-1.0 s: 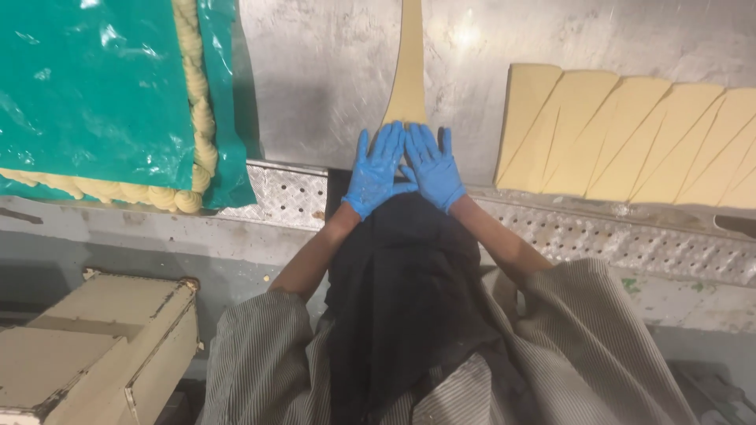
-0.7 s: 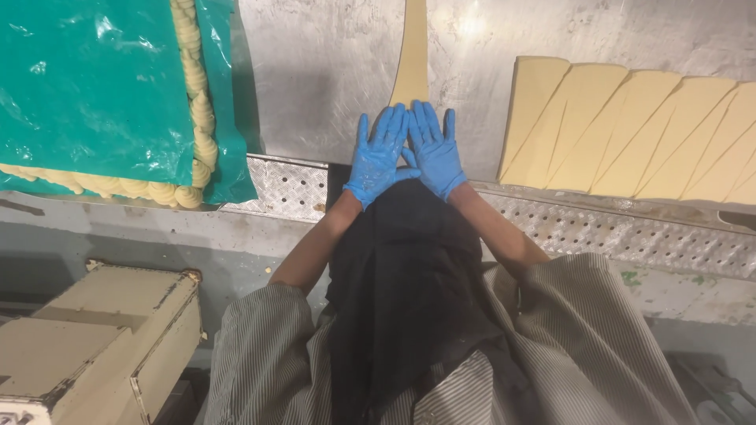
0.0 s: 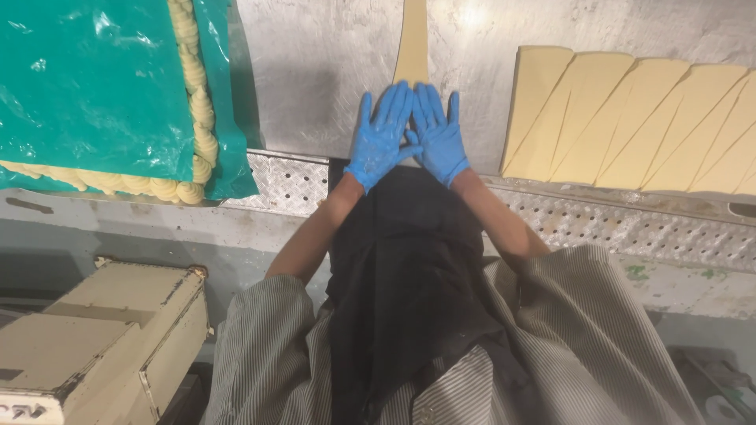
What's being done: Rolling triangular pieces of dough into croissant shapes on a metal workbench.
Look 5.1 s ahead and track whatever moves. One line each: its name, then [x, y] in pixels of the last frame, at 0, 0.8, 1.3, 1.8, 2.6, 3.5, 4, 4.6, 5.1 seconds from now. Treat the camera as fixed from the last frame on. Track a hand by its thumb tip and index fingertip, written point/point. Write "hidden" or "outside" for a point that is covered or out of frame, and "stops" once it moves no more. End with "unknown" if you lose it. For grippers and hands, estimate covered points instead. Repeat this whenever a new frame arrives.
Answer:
dough piece shaped into a croissant: [411, 66] [411, 71] [413, 70] [415, 66] [428, 69] [499, 113] [532, 145] [537, 151] [537, 144]
left hand: [421, 150]/[409, 94] [402, 107]/[408, 79] [404, 99]/[413, 75] [409, 92]/[417, 67] [420, 71]/[428, 53] [490, 133]/[500, 103] [528, 165]/[542, 132] stops
right hand: [408, 134]/[414, 96] [414, 104]/[418, 90] [417, 98]/[418, 82] [417, 92]/[420, 71] [433, 87]/[438, 51] [510, 132]/[516, 122] [541, 156]/[550, 150] [553, 159]/[563, 150] [550, 152]/[562, 142]

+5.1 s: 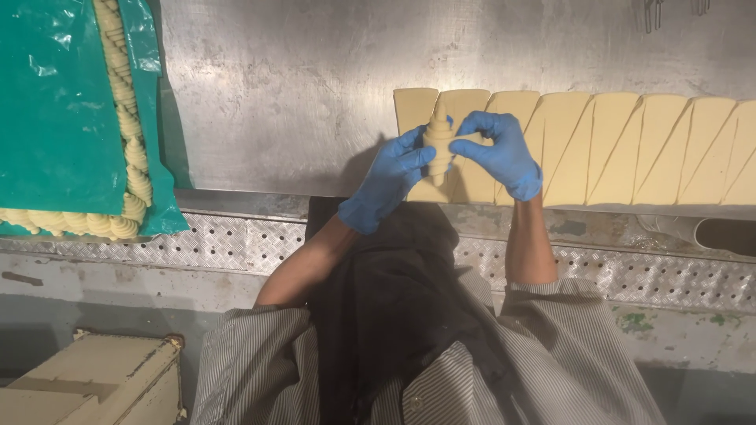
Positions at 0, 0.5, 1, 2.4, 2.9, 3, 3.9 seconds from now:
dough piece shaped into a croissant: [438, 139] [434, 142] [431, 142] [235, 61] outside outside hidden
flat dough triangle: [412, 111] [412, 111] [412, 111] [412, 111] [412, 111] [448, 100] [459, 180]
left hand: [430, 151]/[443, 130] [428, 153]/[439, 129] [426, 151]/[437, 127] [237, 66]/[237, 64] outside [97, 1]/outside [445, 186]/[448, 191]
right hand: [453, 147]/[461, 139] [450, 144]/[458, 141] [447, 144]/[453, 141] [378, 110]/[370, 106] [478, 125]/[484, 114] [487, 127]/[495, 109] [452, 183]/[450, 180]

